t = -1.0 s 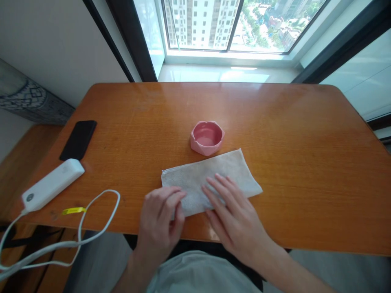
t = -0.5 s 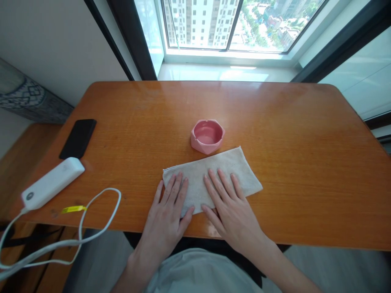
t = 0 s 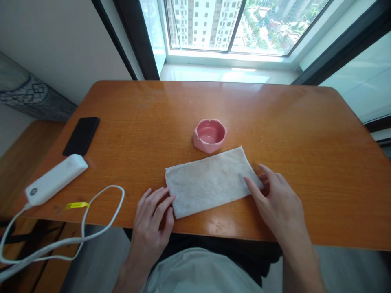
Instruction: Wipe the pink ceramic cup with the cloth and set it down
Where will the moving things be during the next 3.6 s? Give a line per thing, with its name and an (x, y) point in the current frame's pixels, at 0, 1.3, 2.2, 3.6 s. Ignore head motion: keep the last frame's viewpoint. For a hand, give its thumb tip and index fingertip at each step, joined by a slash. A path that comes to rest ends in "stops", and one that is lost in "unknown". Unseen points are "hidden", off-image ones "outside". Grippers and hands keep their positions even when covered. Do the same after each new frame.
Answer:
white cloth: (212, 181) (207, 200) (161, 148) (205, 187)
left hand: (167, 208)/(176, 198) (202, 173)/(198, 157) (131, 180)/(146, 166) (179, 176)/(178, 176)
right hand: (246, 178)/(255, 168) (238, 180)/(241, 166) (222, 156)/(218, 141) (217, 162)/(209, 157)

